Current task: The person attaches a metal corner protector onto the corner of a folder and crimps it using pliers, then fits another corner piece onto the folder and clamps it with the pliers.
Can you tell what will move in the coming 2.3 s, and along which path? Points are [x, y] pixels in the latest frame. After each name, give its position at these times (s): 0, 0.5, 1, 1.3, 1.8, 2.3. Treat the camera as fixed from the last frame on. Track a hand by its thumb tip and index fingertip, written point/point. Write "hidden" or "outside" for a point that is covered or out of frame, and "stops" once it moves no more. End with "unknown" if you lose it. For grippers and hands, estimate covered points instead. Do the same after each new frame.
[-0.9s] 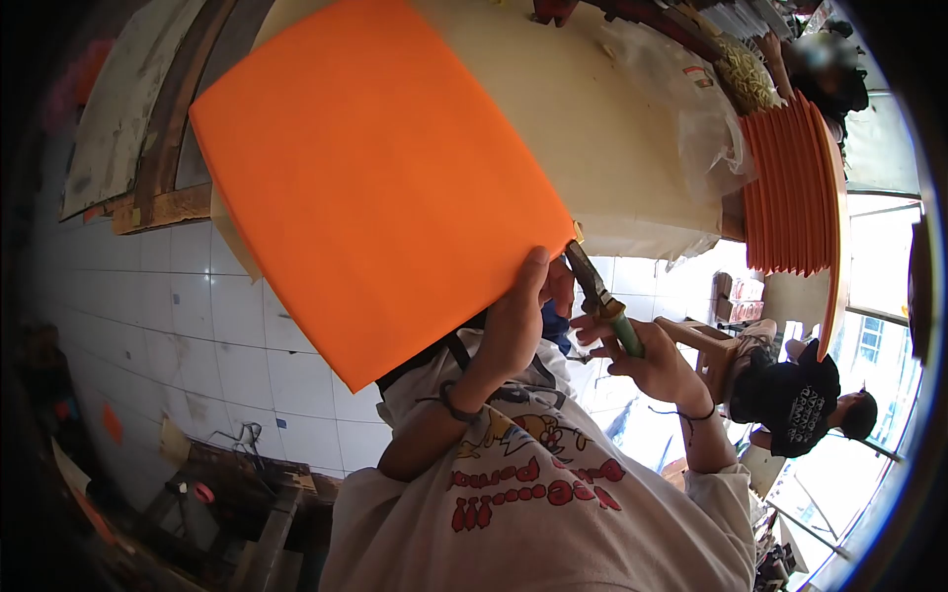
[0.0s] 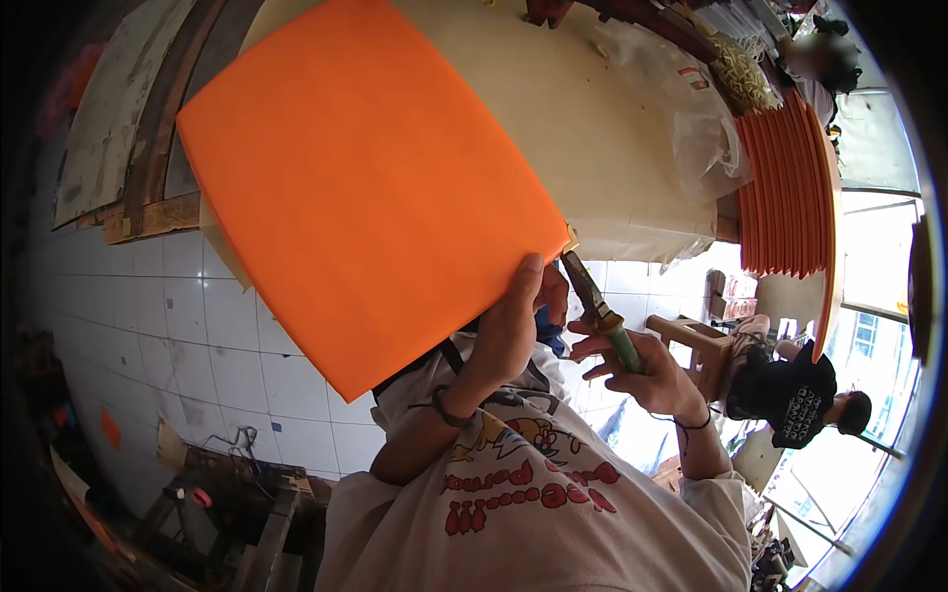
orange folder: [367, 192] [366, 193] [362, 194] [360, 196] [371, 218] [386, 245]
gold metal corner protector: [570, 240] [572, 238] [574, 235] [574, 238] [591, 244] [617, 257]
left hand: [530, 253]/[568, 247] [532, 259]/[569, 256] [534, 259]/[571, 260] [535, 260]/[565, 265] [589, 316]/[580, 285] [624, 333]/[611, 319]
right hand: [612, 384]/[580, 331] [614, 371]/[593, 356] [600, 372]/[597, 356] [602, 375]/[591, 335] [604, 379]/[596, 367] [601, 398]/[597, 358]

